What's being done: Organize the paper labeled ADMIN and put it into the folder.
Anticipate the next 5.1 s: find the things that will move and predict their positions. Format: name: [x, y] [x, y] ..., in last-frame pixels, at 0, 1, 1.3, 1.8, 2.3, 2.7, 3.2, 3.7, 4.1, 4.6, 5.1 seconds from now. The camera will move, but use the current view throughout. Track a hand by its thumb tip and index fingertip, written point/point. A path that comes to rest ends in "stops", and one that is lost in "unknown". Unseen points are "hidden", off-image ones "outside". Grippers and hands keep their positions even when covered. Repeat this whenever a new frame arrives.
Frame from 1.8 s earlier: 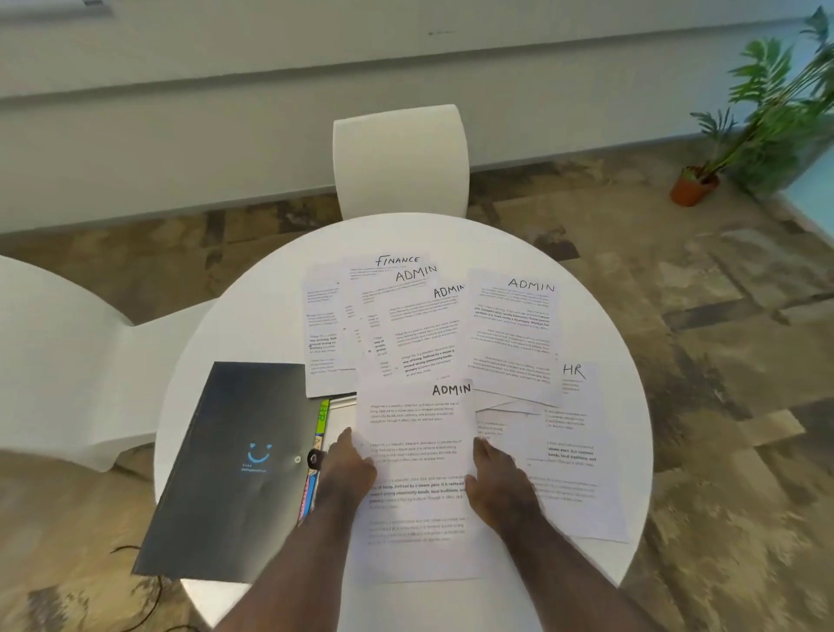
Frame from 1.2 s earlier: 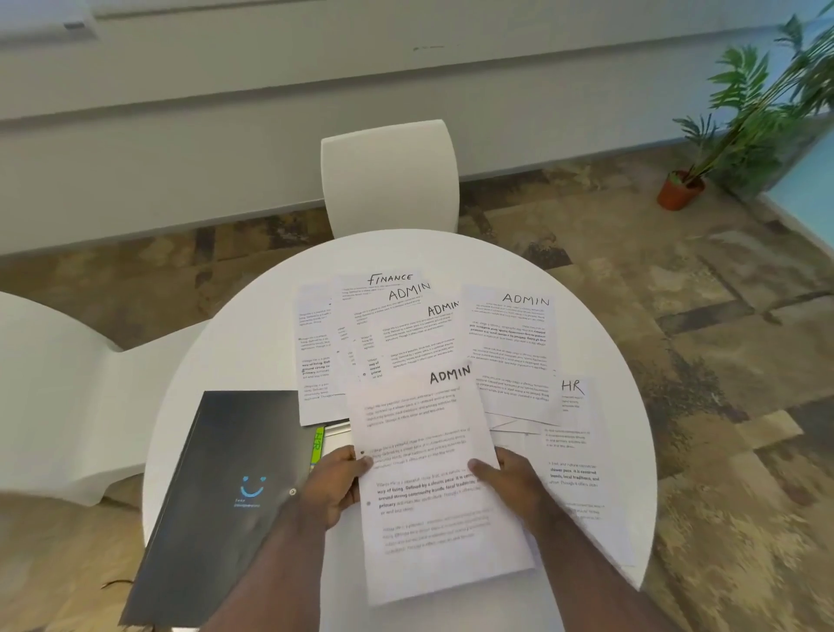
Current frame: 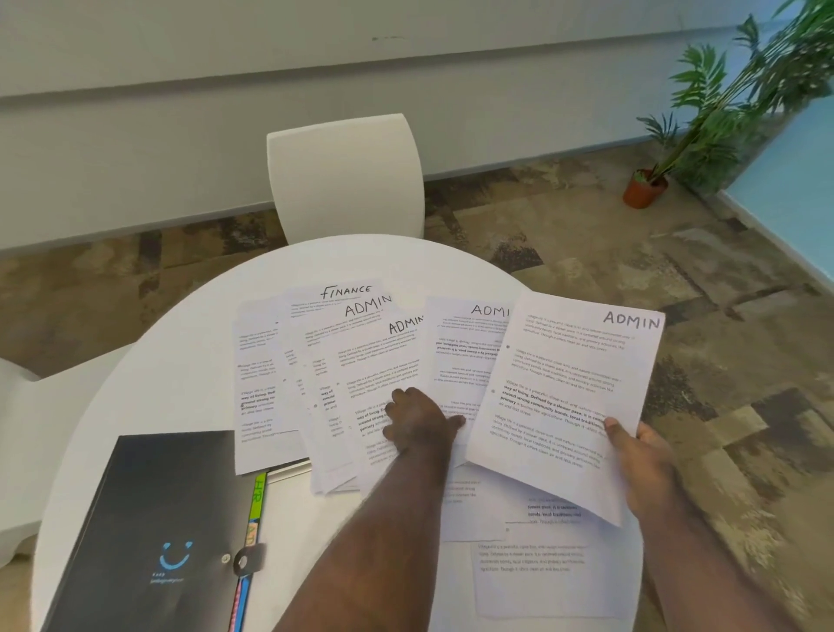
paper sheet labeled ADMIN: [567, 397] [534, 398] [484, 411] [455, 443] [483, 415] [488, 421] [471, 412] [438, 440] [456, 429] [454, 431] [463, 418]
paper sheet labeled ADMIN: [463, 369] [446, 372] [405, 394] hidden hidden hidden hidden hidden hidden hidden hidden
paper sheet labeled ADMIN: [378, 391] [378, 391] [378, 391] [378, 391] [374, 392] [376, 392] [376, 401] [358, 431] hidden hidden hidden
paper sheet labeled ADMIN: [322, 378] [322, 378] [322, 378] [322, 378] [322, 378] [322, 378] [322, 378] [322, 378] [345, 379] stops
left hand: [460, 420]/[412, 402] [430, 419]/[415, 395] [415, 459]/[409, 434] [394, 487]/[410, 468] [376, 429]/[338, 429] [386, 435]/[334, 427] [358, 447]/[353, 412] [351, 474]/[363, 450] [317, 438]/[308, 421] [360, 420]/[312, 421] [332, 421]/[315, 405]
right hand: [606, 419]/[607, 416] [576, 415]/[574, 407] [530, 420]/[528, 415] [503, 458]/[500, 446] [527, 437]/[526, 423] [532, 441]/[534, 427] [512, 429]/[511, 416] [479, 452]/[476, 443] [499, 449]/[500, 432] [498, 448]/[499, 432] [504, 441]/[504, 425]

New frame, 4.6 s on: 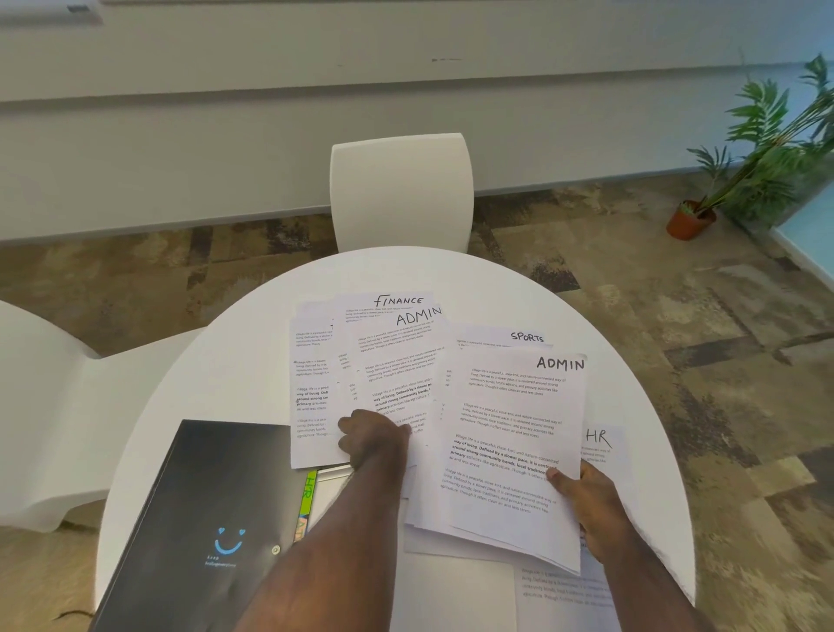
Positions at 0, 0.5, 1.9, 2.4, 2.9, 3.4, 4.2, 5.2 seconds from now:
paper sheet labeled ADMIN: [504, 450] [514, 438] [469, 436] [459, 503] [457, 476] [474, 511] [463, 528] [453, 529]
left hand: [409, 429]/[362, 424] [383, 426]/[366, 409] [419, 469]/[411, 423] [415, 510]/[406, 466] [382, 489]/[382, 451] [298, 566]/[251, 523] [296, 560]/[253, 523] [301, 532]/[251, 508]
right hand: [548, 472]/[549, 455] [555, 465]/[555, 449] [518, 478]/[523, 446] [493, 510]/[513, 471] [492, 485]/[505, 472] [507, 510]/[505, 484] [496, 523]/[496, 500] [485, 524]/[484, 494]

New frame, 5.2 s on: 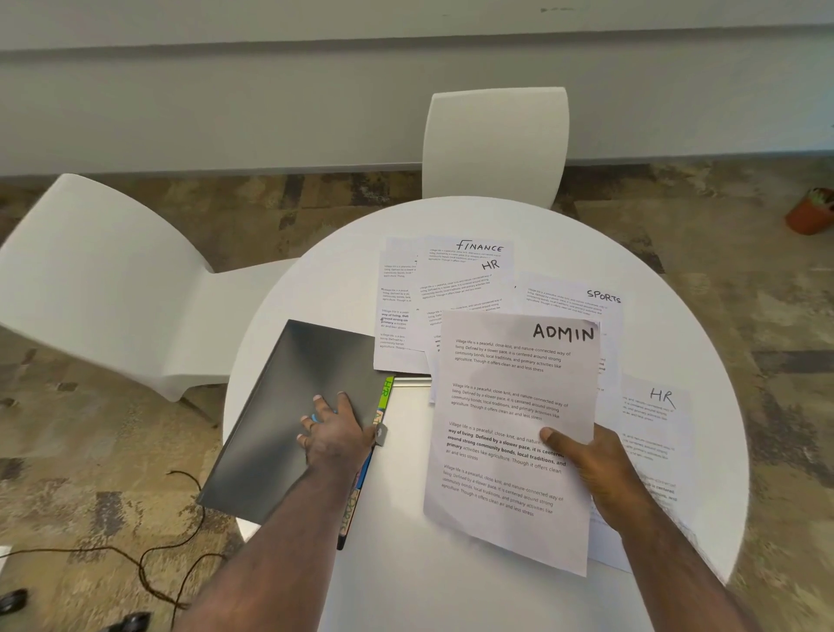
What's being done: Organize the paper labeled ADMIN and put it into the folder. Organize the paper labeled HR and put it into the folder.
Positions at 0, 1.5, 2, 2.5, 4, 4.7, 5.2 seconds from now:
paper sheet labeled ADMIN: [512, 434] [496, 431] [479, 419] [418, 397] hidden hidden hidden
paper sheet labeled HR: [450, 302] [450, 302] [450, 302] [450, 302] [450, 302] [533, 319] [544, 319]
left hand: [376, 422]/[337, 397] [335, 403]/[344, 374] [344, 387]/[311, 360] [323, 382]/[326, 342] [355, 411]/[346, 376] [437, 401]/[450, 373] [472, 404]/[470, 352]
right hand: [542, 433]/[544, 412] [528, 428]/[528, 409] [513, 412]/[513, 391] [452, 388]/[452, 371] [419, 419]/[418, 421] [622, 501]/[683, 484] [632, 504]/[709, 487]

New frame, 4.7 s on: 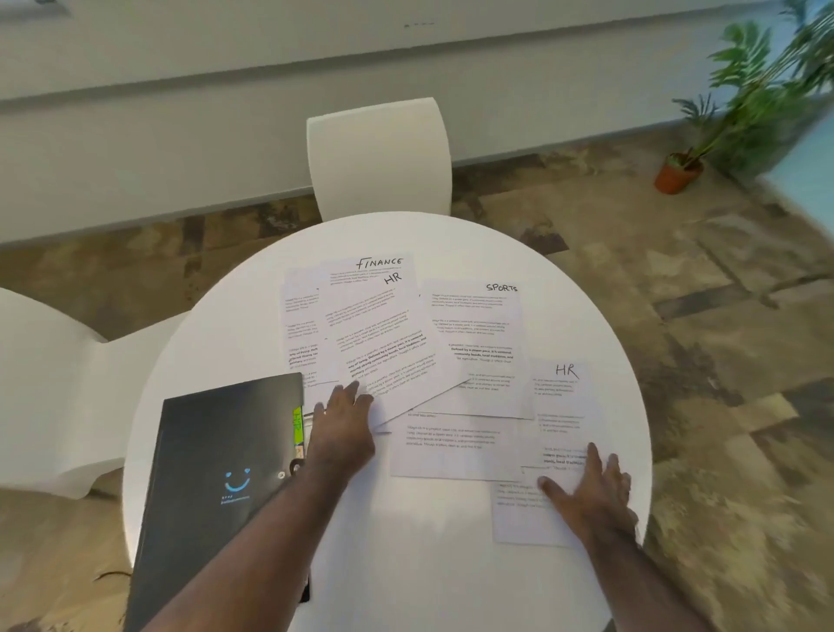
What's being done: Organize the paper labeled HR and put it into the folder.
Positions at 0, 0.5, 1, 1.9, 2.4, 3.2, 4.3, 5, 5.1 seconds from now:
paper sheet labeled HR: [558, 450] [566, 447] [570, 446] [618, 342] [480, 429] [456, 429] [424, 404] [415, 408] [414, 408]
paper sheet labeled HR: [387, 343] [407, 337] [407, 334] [448, 390] [412, 428] [382, 397] hidden hidden hidden
paper sheets labeled HR: hidden hidden hidden [591, 429] [591, 429] [591, 429] [573, 439] [594, 448] [596, 449]
left hand: [355, 431]/[365, 397] [395, 422]/[384, 371] [385, 399]/[389, 395] [398, 473]/[421, 451] [422, 509]/[440, 472] [410, 440]/[409, 423] [377, 419]/[379, 401] [369, 419]/[371, 400] [367, 420]/[369, 401]
right hand: [546, 480]/[596, 449] [557, 480]/[618, 445] [607, 464]/[611, 471] [641, 392]/[639, 389] [522, 450]/[518, 445] [508, 463]/[503, 445] [607, 450]/[610, 462] [636, 464]/[638, 457] [639, 472]/[637, 461]

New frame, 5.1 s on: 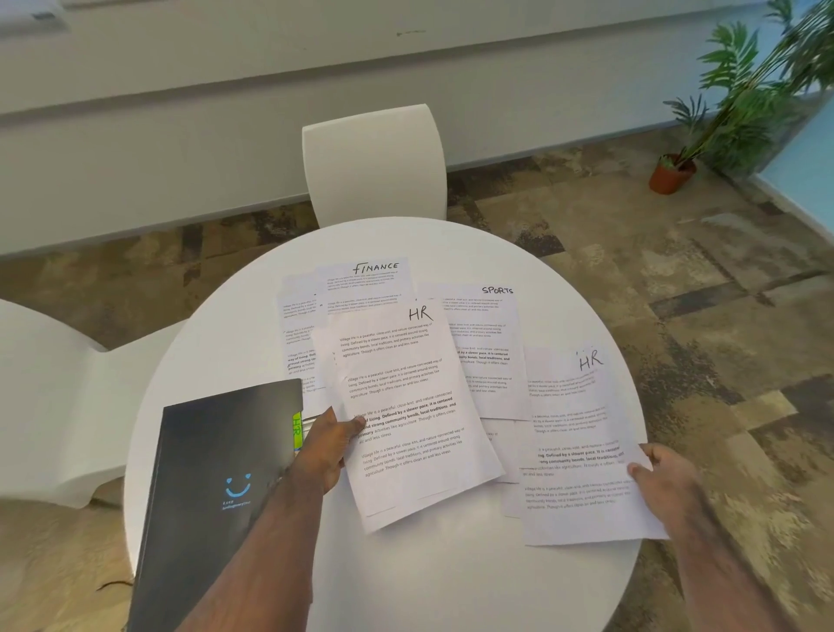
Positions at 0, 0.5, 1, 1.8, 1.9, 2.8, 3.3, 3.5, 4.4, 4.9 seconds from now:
paper sheets labeled HR: [586, 446] [568, 457] [608, 408] [458, 385] [445, 391] [373, 408] [312, 444] [307, 411] [297, 419] [298, 416]
left hand: [365, 423]/[367, 404] [361, 427]/[363, 408] [359, 424]/[362, 406] [389, 413]/[396, 396] [394, 416]/[401, 398] [382, 407]/[375, 379] [359, 407]/[354, 380] [364, 396]/[357, 367] [379, 404]/[370, 375] [386, 419]/[375, 386]
right hand: [635, 470]/[633, 459] [612, 483]/[613, 480] [692, 434]/[691, 428] [524, 413]/[523, 394] [511, 419]/[511, 396] [454, 409]/[463, 385] [442, 406]/[438, 395] [440, 395]/[444, 384] [439, 413]/[450, 384] [442, 418]/[458, 378]

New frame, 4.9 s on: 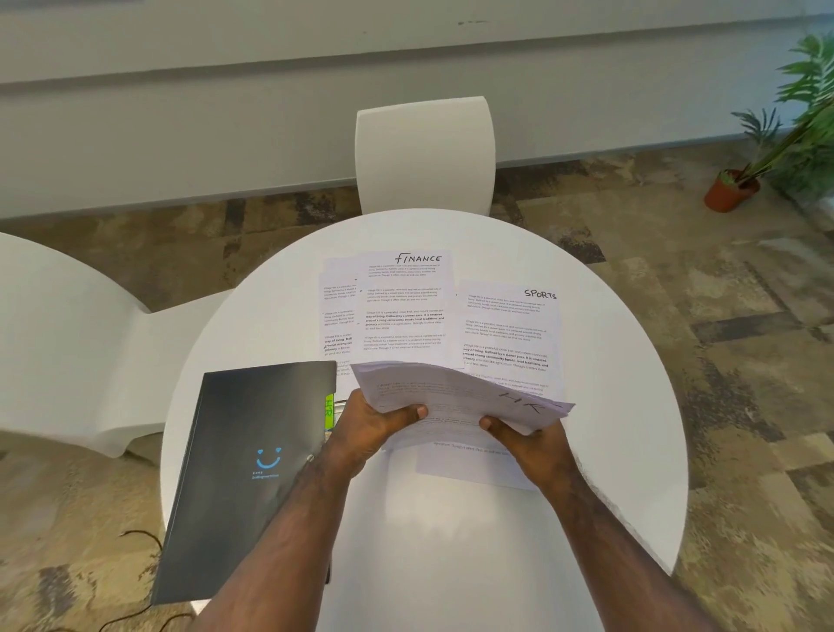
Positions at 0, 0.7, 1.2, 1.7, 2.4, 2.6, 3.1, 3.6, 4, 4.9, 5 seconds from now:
black expanding folder with smiley: [252, 469] [252, 469] [252, 469] [252, 469] [248, 474] [249, 474] [236, 462] [226, 453] [221, 443] [227, 446] [228, 446]
paper sheets labeled HR: [453, 408] [451, 394] [467, 427] [443, 443] [435, 448] [434, 448] [363, 437] [305, 448] [280, 434] hidden hidden
left hand: [425, 412]/[417, 377] [421, 396]/[415, 373] [316, 467]/[281, 438] [318, 464]/[283, 431] [332, 450]/[278, 424] [329, 448]/[289, 425] [269, 426]/[271, 383] [259, 412]/[261, 379] [274, 391]/[264, 369] [301, 421]/[297, 388] [302, 426]/[294, 390]
right hand: [481, 419]/[505, 380] [480, 407]/[495, 400] [493, 417]/[498, 409] [469, 431]/[474, 421] [460, 436]/[467, 424] [460, 435]/[464, 425] [391, 420]/[397, 407] [318, 426]/[330, 408] [283, 440]/[296, 408] [392, 406]/[390, 390] [455, 402]/[460, 378]

